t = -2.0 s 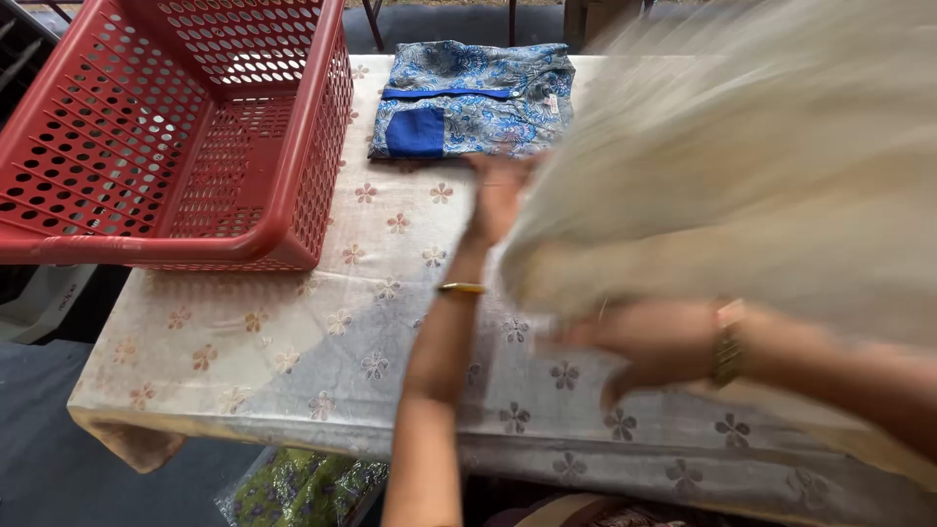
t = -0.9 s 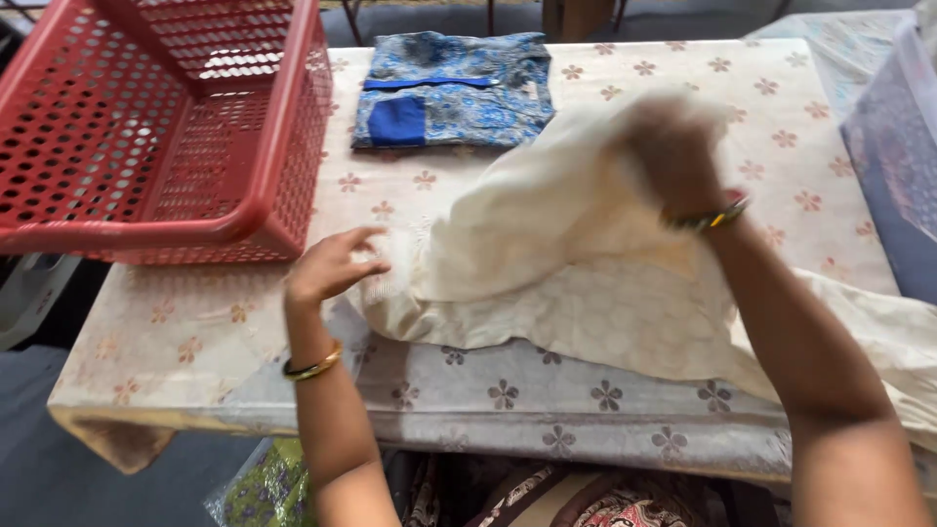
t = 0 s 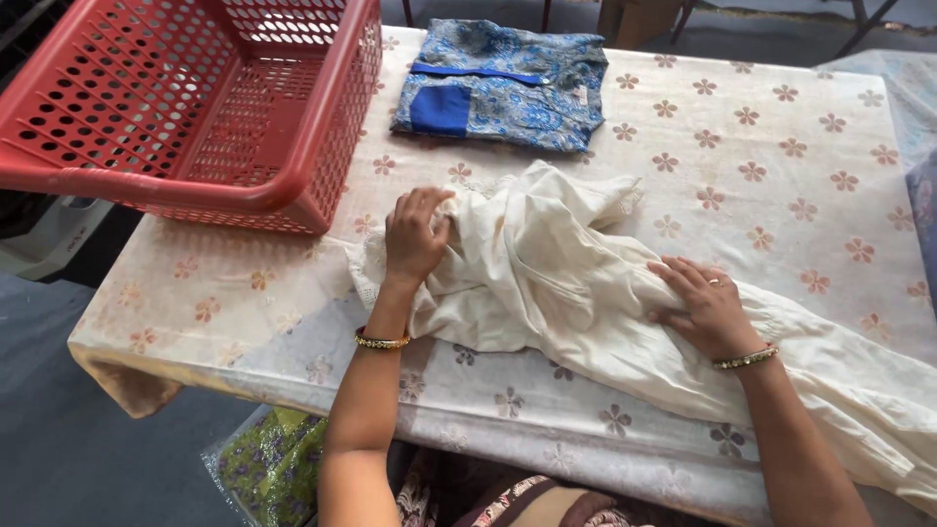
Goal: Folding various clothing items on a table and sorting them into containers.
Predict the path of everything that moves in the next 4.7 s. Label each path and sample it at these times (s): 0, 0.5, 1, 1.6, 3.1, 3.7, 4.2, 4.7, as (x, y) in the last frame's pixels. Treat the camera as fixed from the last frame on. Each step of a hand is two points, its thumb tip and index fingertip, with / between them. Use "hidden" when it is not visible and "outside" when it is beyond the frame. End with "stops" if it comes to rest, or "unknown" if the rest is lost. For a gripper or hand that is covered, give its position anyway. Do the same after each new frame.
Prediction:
cream lace-hem dress: (608, 300) (620, 303) (605, 299) (616, 201) (586, 237) (606, 237) (601, 249) (617, 225)
left hand: (449, 227)/(451, 203) (514, 250)/(540, 222) (365, 195)/(352, 224) (456, 62)/(433, 36) (343, 342)/(373, 287) (403, 317)/(419, 292) (361, 246)/(363, 241) (440, 243)/(408, 174)
right hand: (649, 318)/(650, 264) (646, 309)/(647, 261) (642, 400)/(627, 310) (930, 119)/(923, 95) (849, 375)/(868, 327) outside (789, 381)/(772, 318) (651, 358)/(627, 337)

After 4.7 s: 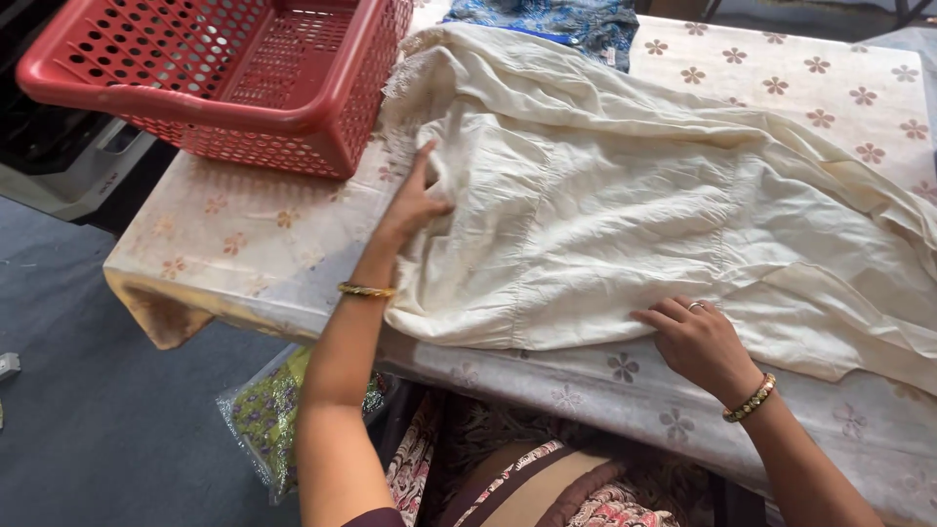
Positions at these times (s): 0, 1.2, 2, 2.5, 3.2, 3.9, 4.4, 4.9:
cream lace-hem dress: (637, 205) (654, 228) (635, 228) (632, 229) (625, 224) (649, 193) (647, 186) (655, 217)
left hand: (459, 211)/(434, 140) (513, 190)/(522, 138) (478, 223)/(471, 173) (505, 267)/(509, 216) (388, 286)/(413, 274) (367, 165)/(377, 159) (383, 198)/(375, 176) (324, 277)/(333, 256)
right hand: (660, 336)/(638, 314) (662, 345)/(642, 326) (655, 350)/(643, 331) (656, 354)/(651, 336) (720, 340)/(705, 322) (900, 250)/(892, 245) (850, 273)/(881, 247) unknown

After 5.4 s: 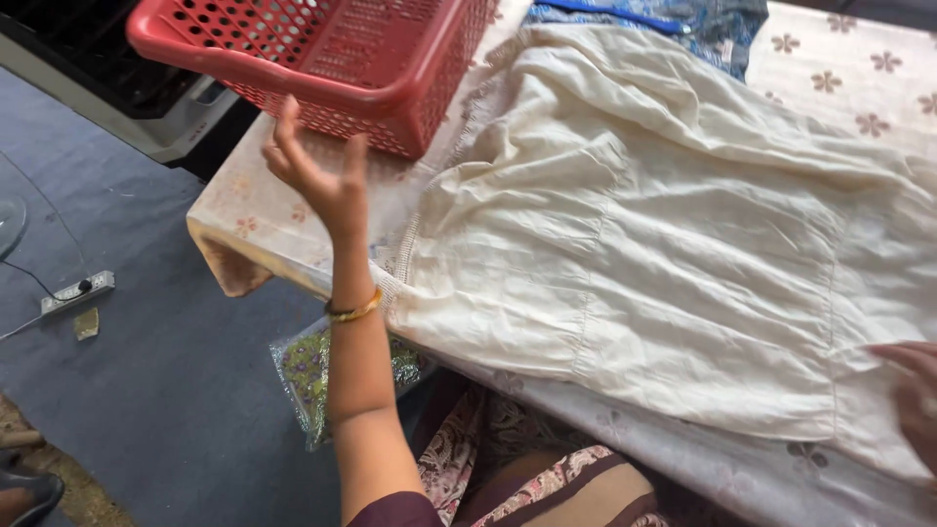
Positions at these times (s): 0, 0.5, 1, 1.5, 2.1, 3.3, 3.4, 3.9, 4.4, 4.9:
cream lace-hem dress: (695, 249) (695, 249) (695, 249) (702, 241) (702, 239) (685, 226) (683, 226) (688, 224) (690, 220) (691, 244)
red plastic laundry basket: (329, 59) outside outside stops
left hand: (370, 134)/(299, 104) (338, 54)/(324, 48) (357, 65)/(319, 10) (500, 159)/(469, 126) (510, 179)/(520, 170) (362, 212)/(355, 194) (384, 198)/(381, 168) (425, 163)/(410, 170) (396, 124)/(385, 118) (489, 288)/(510, 250)
right hand: (896, 383)/(880, 362) (759, 340)/(750, 318) (767, 339)/(754, 316) (694, 321)/(676, 294) (640, 302)/(631, 270) (649, 299)/(637, 267) (650, 299)/(638, 266) (651, 298)/(639, 266) (651, 300)/(640, 268) (646, 317)/(637, 281)

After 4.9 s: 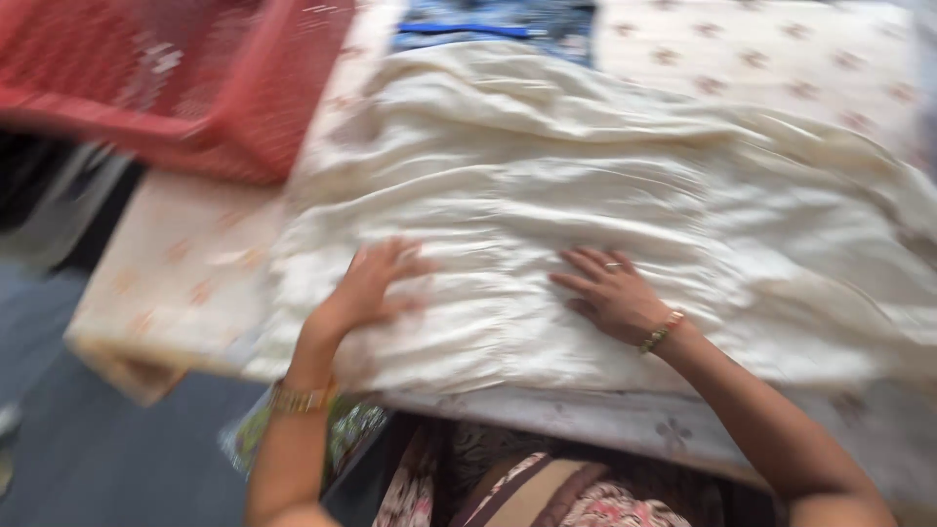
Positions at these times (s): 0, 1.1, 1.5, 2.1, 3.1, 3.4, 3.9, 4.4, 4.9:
cream lace-hem dress: (593, 227) (600, 215) (596, 215) (589, 203) (590, 184) stops
left hand: (420, 310)/(432, 269) (342, 219)/(357, 196) (508, 265)/(518, 231) (362, 200)/(367, 184) (619, 204)/(624, 183) outside outside outside outside
right hand: (571, 302)/(556, 271) (840, 252)/(854, 236) (740, 258)/(732, 246) (865, 252)/(851, 239) outside outside outside unknown

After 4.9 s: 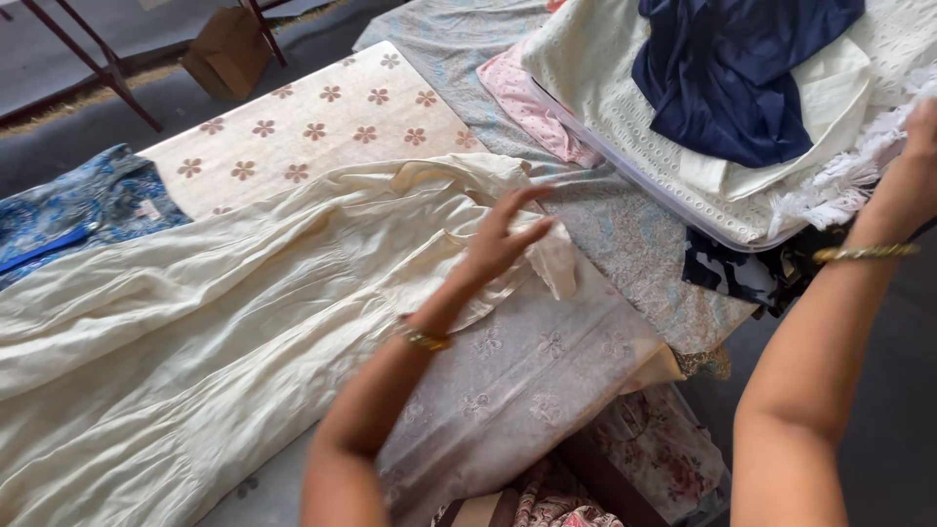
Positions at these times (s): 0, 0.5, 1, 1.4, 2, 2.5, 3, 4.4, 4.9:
cream lace-hem dress: (249, 322) (246, 330) (270, 344) (269, 338) (271, 329) (289, 321) (310, 307) (330, 291) (316, 298)
clear plastic bin of clothes: (739, 102) (649, 123) stops
left hand: (552, 223)/(547, 182) (235, 358)/(224, 330) (231, 381)/(208, 341) (228, 379)/(208, 341) (224, 376)/(206, 341) (200, 363)/(195, 334) (181, 277)/(161, 251) outside outside
right hand: (914, 108)/(905, 101) (538, 256)/(521, 216) (534, 217)/(509, 196) (551, 219)/(539, 214) (618, 209)/(595, 211) (481, 175)/(461, 152) (470, 121)/(467, 115) (363, 176)/(350, 152) (384, 164)/(383, 164)

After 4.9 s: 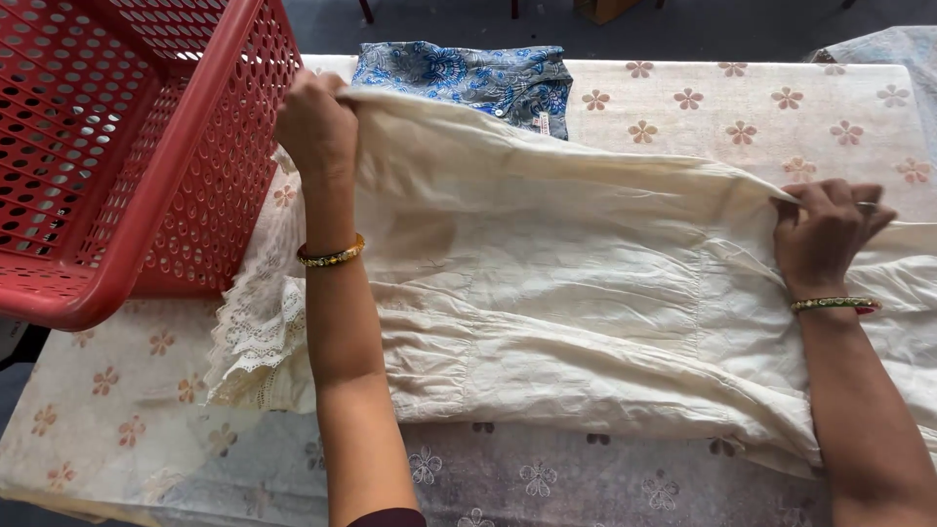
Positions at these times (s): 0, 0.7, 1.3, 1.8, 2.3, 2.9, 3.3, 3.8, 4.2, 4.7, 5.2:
cream lace-hem dress: (600, 285) (602, 281) (605, 279) (610, 272) (608, 266) (607, 270) (592, 275) (592, 275) (578, 286) (565, 283) (567, 268)
left hand: (337, 92)/(340, 87) (394, 124)/(383, 92) (434, 147)/(416, 121) (335, 137)/(321, 125) (326, 98)/(317, 94) (338, 102)/(328, 67) (426, 176)/(422, 137) (422, 349)/(432, 296) (340, 314)/(336, 279) (339, 257)/(337, 259) (399, 274)/(401, 272)
right hand: (787, 213)/(785, 212) (805, 214)/(795, 209) (745, 210)/(778, 188) (751, 207)/(779, 187) (753, 208)/(779, 193) (753, 208)/(777, 190) (740, 199)/(761, 177) (743, 261)/(754, 217) (826, 457)/(842, 394) (844, 379)/(872, 374) outside

